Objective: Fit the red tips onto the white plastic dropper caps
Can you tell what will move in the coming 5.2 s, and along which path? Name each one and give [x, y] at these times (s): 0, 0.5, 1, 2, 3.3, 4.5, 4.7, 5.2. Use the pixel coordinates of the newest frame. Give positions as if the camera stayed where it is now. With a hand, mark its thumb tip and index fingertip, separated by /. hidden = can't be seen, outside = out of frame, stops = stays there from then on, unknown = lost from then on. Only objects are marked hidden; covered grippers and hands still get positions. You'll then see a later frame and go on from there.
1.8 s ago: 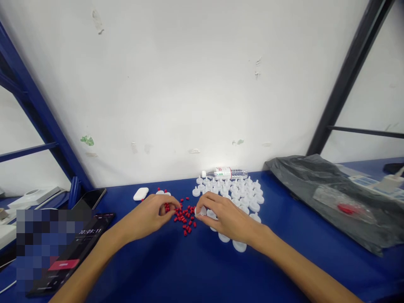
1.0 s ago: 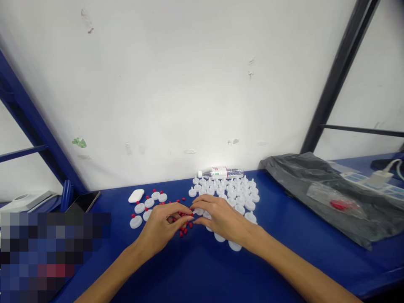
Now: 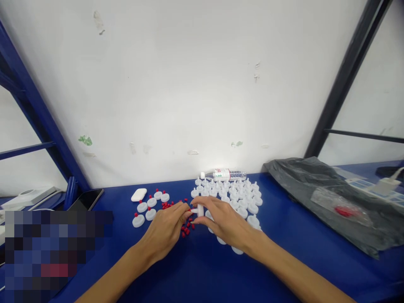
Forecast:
white plastic dropper cap: [199, 210] [199, 216] [202, 204] [173, 193] stops
small red tip: [191, 214] [189, 217] [194, 202] [170, 189] stops
small red tip: hidden hidden hidden hidden [183, 211] [184, 203] [183, 205] [185, 201]
left hand: [188, 211]/[189, 221] [188, 216]/[186, 230] [177, 201]/[180, 210] [153, 196]/[161, 189] [182, 210]/[181, 213] [182, 205]/[184, 213] [181, 204]/[182, 216] [182, 202]/[184, 211]
right hand: [196, 220]/[191, 204] [195, 227]/[190, 214] [201, 207]/[194, 199] [171, 187]/[174, 186] [188, 215]/[192, 197] [188, 212]/[187, 197] [188, 215]/[187, 200] [188, 206]/[186, 196]

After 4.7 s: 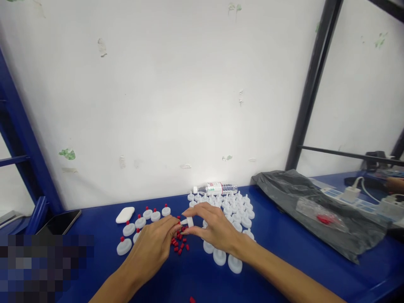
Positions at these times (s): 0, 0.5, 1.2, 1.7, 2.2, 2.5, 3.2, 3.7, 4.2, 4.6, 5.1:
white plastic dropper cap: [189, 221] [189, 216] [183, 209] [177, 211] stops
white plastic dropper cap: hidden hidden hidden [198, 211] [200, 206] [192, 222] [191, 221] [189, 226] [187, 227] [200, 210] [191, 219]
small red tip: [179, 223] [181, 218] [184, 202] [177, 205] stops
small red tip: [192, 300] [192, 301] [193, 302] [191, 273] [189, 251] [182, 222] [184, 221] [181, 226] [181, 230] [194, 211] [190, 213]
left hand: [177, 222]/[177, 237] [178, 220]/[179, 230] outside [199, 301]/[199, 291] [192, 245]/[191, 250] [181, 223]/[184, 223] [184, 221]/[184, 218] [179, 224]/[183, 230] [180, 226]/[180, 243] [179, 234]/[179, 238] [185, 252]/[183, 254]
right hand: [185, 235]/[183, 217] [184, 224]/[182, 212] [183, 207]/[184, 206] [195, 205]/[197, 204] [200, 204]/[198, 203] [186, 236]/[185, 219] [186, 238]/[184, 214] [187, 235]/[184, 223] [188, 237]/[183, 233] [196, 212]/[194, 210] [194, 214]/[194, 213]

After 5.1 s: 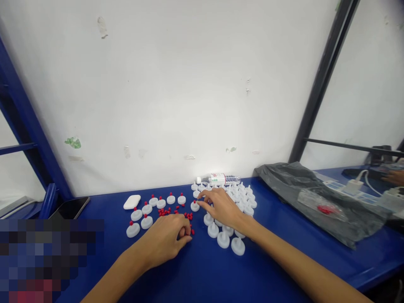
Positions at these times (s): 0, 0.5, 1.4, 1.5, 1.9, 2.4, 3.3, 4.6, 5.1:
white plastic dropper cap: hidden hidden [204, 209] [203, 211] [204, 213] [199, 206] [198, 212] [154, 204] [157, 211]
left hand: [190, 235]/[189, 238] [184, 217]/[188, 220] [185, 212]/[189, 209] [186, 212]/[190, 211] [190, 217]/[196, 218] [187, 210]/[188, 212] [183, 218]/[190, 220] [151, 199]/[157, 200] [151, 206]/[154, 208]
right hand: [198, 202]/[198, 201] [197, 208]/[189, 205] [196, 218]/[197, 211] [194, 224]/[196, 211] [192, 227]/[196, 210] [193, 220]/[192, 200] [191, 225]/[189, 205] [199, 204]/[195, 194] [197, 207]/[193, 198]

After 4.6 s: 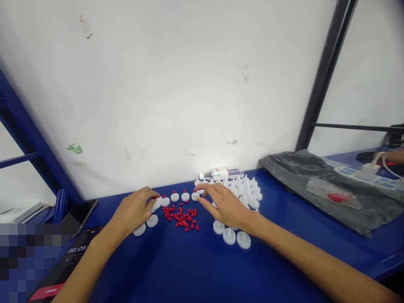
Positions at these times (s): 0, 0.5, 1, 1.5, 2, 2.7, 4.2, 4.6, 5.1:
white plastic dropper cap: [156, 204] [160, 210] [158, 212] hidden hidden hidden [155, 213] stops
white plastic dropper cap: hidden hidden hidden [215, 207] [212, 205] [206, 205] [199, 202] [196, 205] [195, 209]
left hand: [154, 199]/[160, 199] [155, 205]/[158, 207] [156, 203]/[159, 201] [161, 207]/[164, 208] [162, 209]/[165, 209] [185, 206]/[190, 203] [190, 206]/[192, 201] [186, 203]/[186, 216] [185, 206]/[183, 222]
right hand: [200, 200]/[196, 191] [199, 203]/[194, 195] [202, 200]/[195, 197] [207, 197]/[215, 200] [208, 204]/[210, 205] [197, 212]/[198, 197] [198, 211]/[190, 194] [196, 215]/[190, 200] [191, 218]/[190, 203]

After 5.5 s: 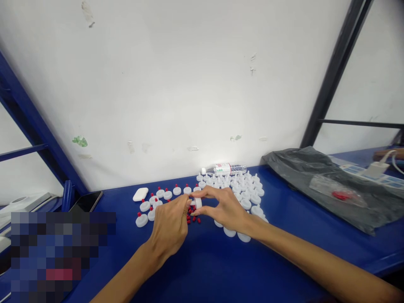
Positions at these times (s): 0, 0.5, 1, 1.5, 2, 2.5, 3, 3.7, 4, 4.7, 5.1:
white plastic dropper cap: [197, 203] [166, 177] [172, 193] [172, 194] [168, 194] [169, 196] [168, 200] stops
white plastic dropper cap: hidden hidden hidden hidden hidden hidden hidden [215, 187] [213, 192] [203, 203] [202, 201]
small red tip: [190, 203] [177, 195] [168, 189] hidden hidden hidden hidden [166, 194] stops
left hand: [186, 201]/[186, 216] [162, 181]/[161, 184] [167, 191]/[170, 191] [167, 195]/[172, 195] [165, 194]/[169, 194] [167, 193]/[170, 193] [165, 194]/[166, 197] [157, 209]/[159, 209] [161, 204]/[162, 208] [192, 205]/[196, 203] [192, 203]/[195, 201]
right hand: [193, 213]/[191, 199] [201, 195]/[196, 183] [202, 196]/[195, 189] [202, 199]/[193, 194] [202, 200]/[193, 197] [202, 200]/[193, 197] [209, 187]/[203, 185] [217, 187]/[216, 185] [214, 188]/[214, 189] [197, 217]/[192, 194] [197, 216]/[190, 195]

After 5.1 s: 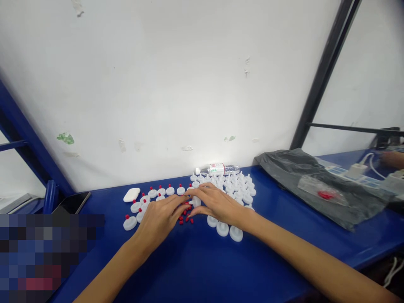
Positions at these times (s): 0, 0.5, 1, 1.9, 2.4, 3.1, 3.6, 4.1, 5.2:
white plastic dropper cap: [196, 201] [193, 199] [193, 203] [155, 208] hidden hidden hidden hidden hidden
white plastic dropper cap: hidden hidden hidden hidden hidden [203, 198] [200, 195] [196, 201] [194, 203]
small red tip: hidden hidden hidden hidden hidden hidden [178, 202] [188, 204] [185, 204]
left hand: [185, 203]/[188, 201] [184, 201]/[182, 217] [186, 202]/[185, 221] [155, 203]/[149, 208] [163, 204]/[164, 204] [167, 208]/[167, 213] [177, 205]/[178, 204] [185, 204]/[184, 204] [185, 204]/[182, 219]
right hand: [191, 217]/[184, 195] [190, 210]/[184, 192] [187, 213]/[184, 197] [204, 184]/[199, 184] [203, 190]/[197, 183] [203, 195]/[203, 194] [194, 205]/[194, 194] [189, 216]/[189, 197] [189, 214]/[183, 196]

